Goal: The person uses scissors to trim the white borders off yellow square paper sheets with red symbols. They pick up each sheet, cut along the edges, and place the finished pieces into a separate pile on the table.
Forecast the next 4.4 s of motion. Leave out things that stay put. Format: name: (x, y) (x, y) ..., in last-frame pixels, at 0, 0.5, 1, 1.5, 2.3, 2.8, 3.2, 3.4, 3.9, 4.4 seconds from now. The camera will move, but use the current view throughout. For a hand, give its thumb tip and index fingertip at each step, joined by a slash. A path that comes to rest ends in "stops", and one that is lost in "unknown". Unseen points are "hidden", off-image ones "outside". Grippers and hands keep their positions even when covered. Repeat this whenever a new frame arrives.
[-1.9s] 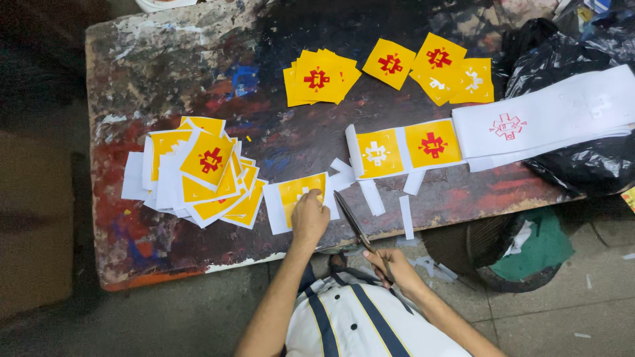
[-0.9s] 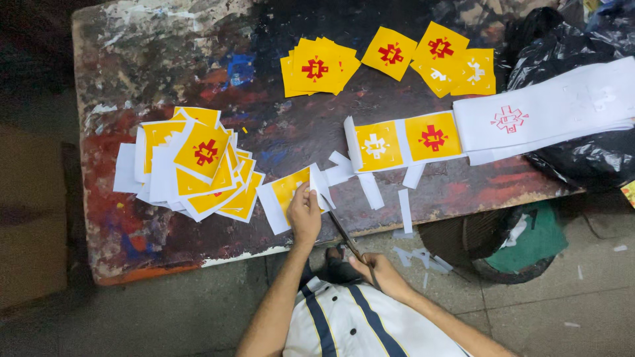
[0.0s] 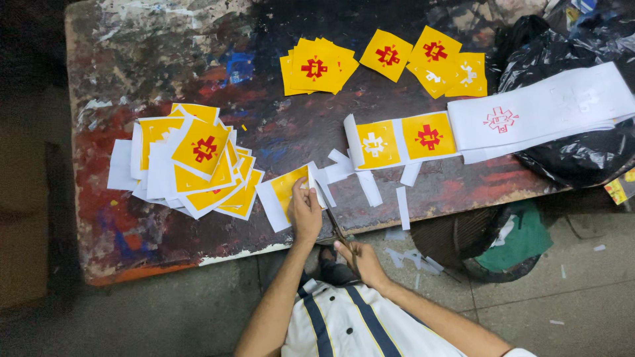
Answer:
large metal scissors: (341, 236) (338, 227) (333, 217) (332, 216) (337, 219) (334, 214) (335, 213) (350, 213) (365, 218) (365, 218)
yellow sheet with white symbol: (292, 195) (292, 196) (292, 196) (292, 197) (295, 197) (294, 196) (294, 195) (289, 192) (268, 168) (291, 188)
left hand: (313, 190)/(305, 178) (314, 191)/(307, 176) (314, 193)/(307, 177) (313, 192)/(306, 179) (307, 180)/(307, 182) (308, 180)/(307, 181) (307, 181)/(307, 181) (299, 180)/(297, 178) (235, 167)/(240, 162) (315, 211)/(309, 207)
right hand: (339, 244)/(349, 263) (335, 237)/(349, 256) (329, 223)/(341, 244) (329, 225)/(338, 244) (336, 228)/(348, 249) (331, 222)/(343, 241) (334, 222)/(346, 241) (350, 222)/(360, 241) (366, 229)/(374, 249) (366, 230)/(375, 248)

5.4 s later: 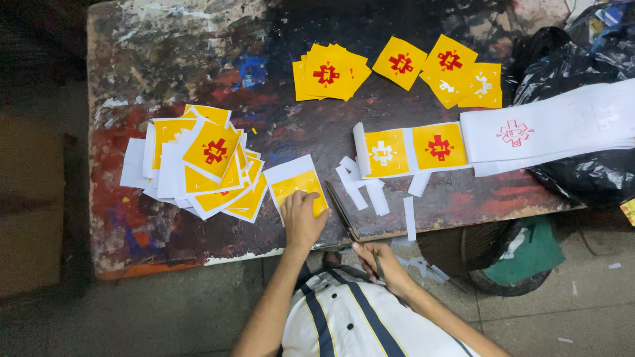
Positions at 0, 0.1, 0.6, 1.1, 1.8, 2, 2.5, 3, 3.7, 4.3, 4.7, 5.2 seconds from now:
large metal scissors: (354, 235) (354, 234) (352, 240) (353, 243) (354, 245) (354, 244) (356, 245) (364, 244) (362, 243) (361, 231) (356, 236) (356, 236)
left hand: (329, 212)/(318, 196) (332, 217)/(317, 197) (326, 211)/(317, 204) (319, 210)/(315, 212) (317, 209)/(315, 207) (313, 201)/(305, 195) (315, 200)/(304, 191) (315, 187)/(312, 187) stops
right hand: (356, 245)/(366, 265) (356, 245)/(367, 264) (355, 250)/(365, 269) (354, 253)/(366, 273) (355, 254)/(372, 275) (354, 254)/(373, 273) (355, 258)/(374, 269) (363, 257)/(378, 272) (359, 252)/(375, 268) (367, 235)/(379, 256) (353, 245)/(372, 264) (351, 243)/(368, 263)

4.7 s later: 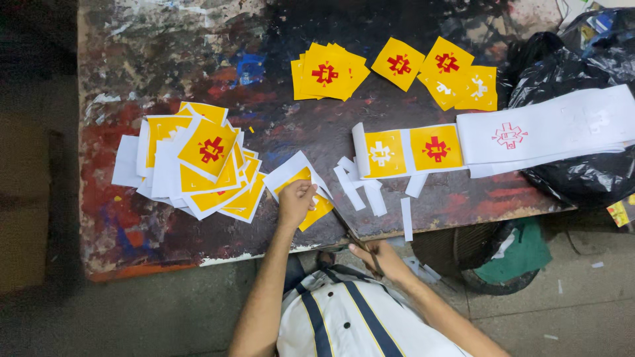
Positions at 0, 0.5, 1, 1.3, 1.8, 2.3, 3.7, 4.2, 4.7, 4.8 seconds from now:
large metal scissors: (354, 238) (354, 238) (353, 239) (352, 236) (348, 230) (342, 223) (340, 216) (370, 244) (368, 252) (368, 250)
left hand: (315, 187)/(314, 186) (315, 187)/(314, 186) (314, 187)/(313, 186) (313, 187)/(313, 186) (314, 187)/(314, 188) (314, 188)/(315, 189) (314, 190)/(314, 190) (315, 214)/(316, 209) (324, 201)/(308, 198) (324, 200)/(305, 195)
right hand: (352, 247)/(370, 266) (350, 246)/(367, 265) (349, 247)/(367, 265) (347, 245)/(365, 262) (344, 238)/(363, 255) (338, 232)/(356, 252) (337, 223)/(353, 240) (378, 251)/(391, 271) (378, 265)/(393, 281) (379, 264)/(394, 280)

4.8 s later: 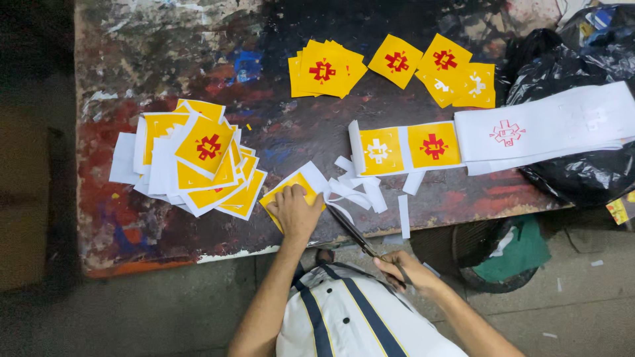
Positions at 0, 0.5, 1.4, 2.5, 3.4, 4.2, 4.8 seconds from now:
large metal scissors: (365, 246) (361, 246) (342, 243) (330, 230) (325, 223) (363, 229) (363, 233)
yellow sheet with white symbol: (294, 198) (293, 199) (288, 201) (286, 202) (284, 201) (297, 208) (307, 194)
left hand: (321, 196)/(302, 191) (311, 203)/(306, 205) (303, 207)/(297, 208) (305, 209)/(299, 211) (305, 208)/(299, 210) (313, 231)/(291, 207) (338, 204)/(318, 192)
right hand: (376, 260)/(390, 277) (368, 264)/(381, 278) (336, 257)/(352, 270) (323, 236)/(341, 253) (320, 231)/(337, 247) (364, 241)/(376, 259) (363, 245)/(375, 262)

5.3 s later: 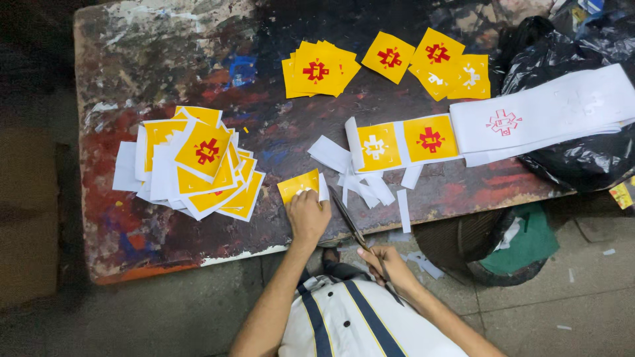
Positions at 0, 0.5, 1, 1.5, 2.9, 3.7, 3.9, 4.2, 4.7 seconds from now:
large metal scissors: (361, 240) (359, 249) (356, 248) (339, 239) (332, 224) (385, 228) (399, 229) (412, 226) (416, 228)
yellow sheet with white symbol: (303, 193) (300, 191) (303, 195) (300, 197) (297, 198) (295, 195) (290, 199) (292, 194) (298, 68)
left hand: (322, 199)/(316, 199) (321, 196)/(318, 200) (322, 201)/(319, 201) (316, 200)/(316, 200) (316, 200)/(313, 202) (309, 202)/(295, 172) (304, 200)/(296, 174) (292, 179)/(284, 176) (312, 106)/(295, 85)
right hand: (361, 251)/(372, 267) (359, 262)/(372, 279) (354, 261)/(367, 278) (335, 247)/(349, 267) (328, 232)/(342, 253) (390, 246)/(398, 264) (400, 245)/(406, 263) (412, 244)/(416, 261) (416, 244)/(420, 262)

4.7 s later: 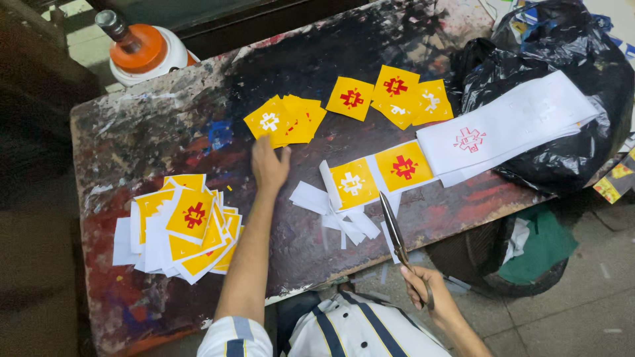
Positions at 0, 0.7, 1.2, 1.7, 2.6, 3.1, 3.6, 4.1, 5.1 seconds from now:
large metal scissors: (401, 252) (380, 246) (366, 253) (369, 253) (366, 253) (339, 266) (338, 271) (360, 280) (336, 267)
yellow sheet with red symbol: (193, 214) (193, 214) (188, 213) (258, 213) (285, 231) (280, 238) (280, 243) (288, 231) (288, 231)
white paper scraps: (339, 216) (378, 237) (386, 238) stops
left hand: (288, 152)/(269, 136) (368, 272)/(371, 260) (215, 236)/(196, 218) (259, 252)/(264, 233) (308, 247)/(308, 229) (292, 236)/(283, 226) (295, 231)/(286, 235) (297, 223)/(295, 227) (297, 223)/(296, 225)
right hand: (404, 268)/(411, 286) (386, 263)/(396, 281) (374, 272)/(384, 289) (375, 271)/(385, 288) (371, 270)/(383, 286) (343, 277)/(359, 293) (340, 281)/(356, 297) (364, 297)/(377, 314) (330, 270)/(347, 287)

